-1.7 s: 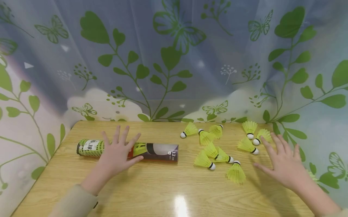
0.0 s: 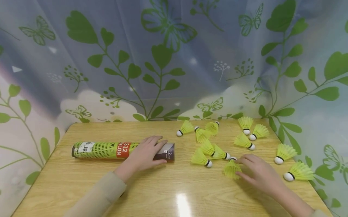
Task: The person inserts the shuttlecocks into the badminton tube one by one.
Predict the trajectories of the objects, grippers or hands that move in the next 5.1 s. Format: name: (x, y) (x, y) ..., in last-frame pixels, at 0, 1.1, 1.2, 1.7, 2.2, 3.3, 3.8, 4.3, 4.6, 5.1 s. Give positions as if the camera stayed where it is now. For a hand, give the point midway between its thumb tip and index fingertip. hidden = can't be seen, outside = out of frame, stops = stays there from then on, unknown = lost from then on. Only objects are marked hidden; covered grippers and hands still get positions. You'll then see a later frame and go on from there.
badminton tube: (123, 151) (126, 149) (127, 149) (129, 147) (129, 145) (133, 142) stops
yellow shuttlecock: (232, 168) (241, 164) (240, 163) (234, 150) (215, 138) (184, 137) (181, 138) stops
left hand: (168, 148) (168, 147) (169, 146) (170, 145) (167, 142) (169, 138) stops
right hand: (231, 165) (240, 154) (239, 152) (234, 140) (219, 128) (186, 126) (180, 127) (179, 129) (179, 129) (184, 128)

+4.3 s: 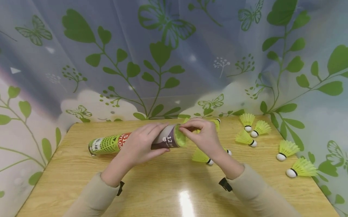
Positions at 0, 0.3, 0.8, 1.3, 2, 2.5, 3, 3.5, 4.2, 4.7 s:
yellow shuttlecock: (202, 157) (202, 157) (202, 157) (202, 157) (202, 157) (202, 157) (204, 160) (200, 152) (199, 130) (197, 123)
right hand: (180, 128) (179, 128) (184, 126) (194, 133) (195, 144) (196, 146) (199, 148) (201, 144) (204, 127) (206, 121)

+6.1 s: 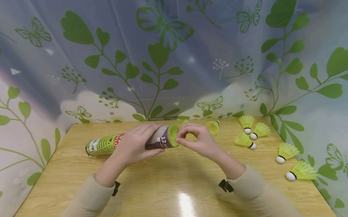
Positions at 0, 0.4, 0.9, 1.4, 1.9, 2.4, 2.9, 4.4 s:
yellow shuttlecock: (185, 127) (185, 127) (185, 127) (185, 127) (185, 127) (185, 127) (185, 127) (182, 119)
right hand: (177, 139) (174, 141) (178, 136) (189, 121) (192, 119) (193, 122) (192, 125) (190, 117)

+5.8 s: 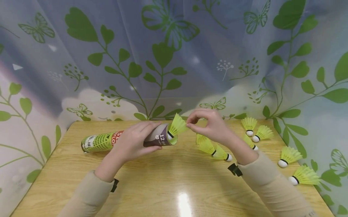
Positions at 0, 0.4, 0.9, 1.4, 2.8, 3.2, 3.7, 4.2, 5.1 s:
yellow shuttlecock: (177, 126) (173, 132) (171, 132) (169, 133) (171, 135) stops
right hand: (186, 125) (180, 132) (175, 134) (171, 136) (194, 127) (204, 127) (209, 130) (209, 132) (207, 134)

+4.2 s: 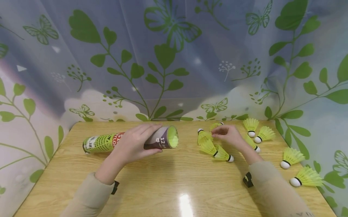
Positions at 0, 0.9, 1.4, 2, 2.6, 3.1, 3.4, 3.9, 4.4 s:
yellow shuttlecock: (204, 136) (204, 136) (204, 135) (206, 133) (205, 127) (198, 126) (194, 129) (186, 135) (178, 140)
right hand: (210, 133) (209, 135) (209, 132) (209, 127) (208, 120) (204, 118) (200, 119) (191, 124) (183, 128)

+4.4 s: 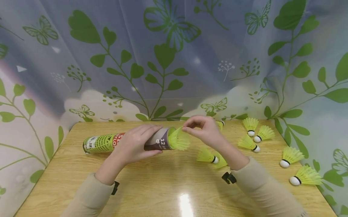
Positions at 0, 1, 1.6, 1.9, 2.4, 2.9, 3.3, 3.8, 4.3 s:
yellow shuttlecock: (178, 139) (173, 138) (172, 139) (172, 138) (172, 138) (171, 139) stops
right hand: (182, 128) (177, 132) (174, 132) (173, 132) (179, 129) (188, 138) (194, 145) (198, 145) (199, 146)

